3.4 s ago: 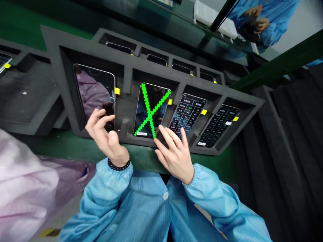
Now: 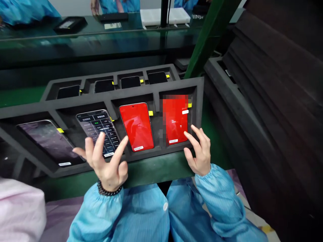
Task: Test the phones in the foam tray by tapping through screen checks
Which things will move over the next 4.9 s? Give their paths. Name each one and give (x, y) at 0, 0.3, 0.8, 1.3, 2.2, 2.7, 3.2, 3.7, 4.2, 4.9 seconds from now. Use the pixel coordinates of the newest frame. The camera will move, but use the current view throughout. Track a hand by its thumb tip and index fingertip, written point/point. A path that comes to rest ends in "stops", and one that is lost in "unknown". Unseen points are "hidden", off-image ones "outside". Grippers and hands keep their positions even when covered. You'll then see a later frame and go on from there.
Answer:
left hand: (125, 164)/(124, 140) (132, 174)/(134, 158) (134, 170)/(136, 155) (136, 169)/(135, 152) (134, 170)/(133, 152) (135, 169)/(132, 151) (133, 170)/(129, 152) (136, 169)/(135, 152) (136, 168)/(136, 152) (134, 170)/(131, 152)
right hand: (185, 146)/(186, 132) (184, 153)/(176, 144) (179, 153)/(173, 142) (179, 152)/(173, 140) (179, 151)/(176, 137) (179, 151)/(172, 139) (179, 152)/(173, 139) (178, 152)/(174, 139) (178, 151)/(172, 139) (178, 152)/(177, 137)

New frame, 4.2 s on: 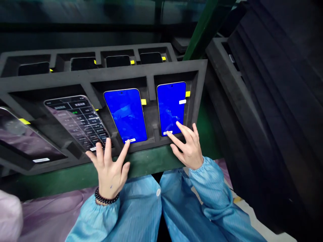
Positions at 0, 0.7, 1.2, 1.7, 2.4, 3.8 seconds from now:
smartphone with yellow tab: (126, 116) (126, 116) (126, 116) (134, 117) hidden (153, 193)
left hand: (128, 160)/(128, 144) (126, 163)/(122, 145) (132, 140)/(113, 121) (130, 131)/(106, 111) unknown
right hand: (173, 142)/(167, 131) (173, 144)/(173, 128) (175, 142)/(176, 128) (176, 139)/(177, 126) (184, 145)/(179, 141) outside/(178, 215)

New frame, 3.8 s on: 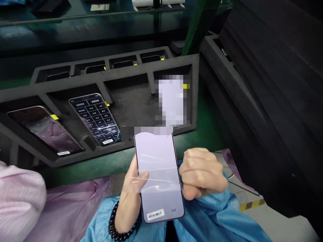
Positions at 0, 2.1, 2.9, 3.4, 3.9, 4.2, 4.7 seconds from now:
smartphone with yellow tab: (158, 175) (165, 168) (163, 167) (114, 97) (136, 116) stops
smartphone with white sticker: (171, 102) (171, 102) (171, 102) (171, 102) (171, 102) (171, 102) (179, 109)
left hand: (146, 166)/(145, 149) (148, 153)/(160, 140) (146, 152)/(158, 139) (124, 114)/(115, 97) (129, 119)/(120, 104) (166, 95)/(166, 80) (172, 95)/(167, 87)
right hand: (184, 198)/(181, 185) (161, 115)/(146, 126) (160, 112)/(148, 130) (208, 118)/(190, 135) (204, 115)/(193, 120) (201, 115)/(195, 113) (196, 120)/(192, 110)

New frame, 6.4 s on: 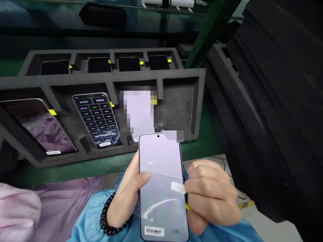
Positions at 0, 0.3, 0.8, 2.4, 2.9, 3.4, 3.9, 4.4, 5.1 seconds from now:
smartphone with white sticker: (163, 187) (163, 188) (163, 164) (166, 176) (165, 167) (163, 158) (180, 113) stops
left hand: (150, 165)/(149, 144) (149, 167)/(149, 144) (155, 159)/(151, 140) (154, 157)/(162, 135) unknown
right hand: (156, 233)/(166, 195) (194, 234)/(184, 208) (167, 184)/(173, 185) (166, 123)/(156, 131) (164, 125)/(155, 135) (203, 120)/(196, 135) (227, 136)/(222, 146) (185, 145)/(178, 137) (176, 145)/(172, 133)

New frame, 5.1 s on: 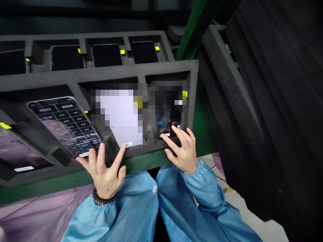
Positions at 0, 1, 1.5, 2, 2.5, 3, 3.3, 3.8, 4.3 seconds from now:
right hand: (168, 147)/(162, 136) (168, 146)/(163, 136) (168, 145)/(164, 135) (168, 146)/(165, 134) (169, 146)/(166, 134) (169, 147)/(166, 136) (169, 146)/(169, 134) stops

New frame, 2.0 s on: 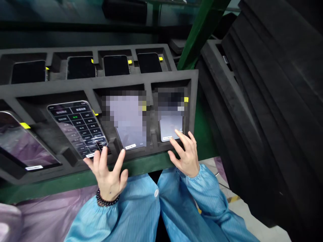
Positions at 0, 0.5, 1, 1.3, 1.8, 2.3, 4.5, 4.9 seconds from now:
left hand: (127, 166)/(125, 151) (127, 164)/(125, 152) (128, 166)/(126, 151) (128, 165)/(128, 151) (126, 168)/(125, 152) (124, 169)/(125, 154) outside/(39, 142) unknown
right hand: (170, 148)/(168, 137) (171, 148)/(169, 136) (171, 149)/(169, 138) (171, 149)/(171, 136) (172, 149)/(174, 136) (172, 148)/(174, 136) (205, 125)/(229, 109) (143, 129)/(133, 117)

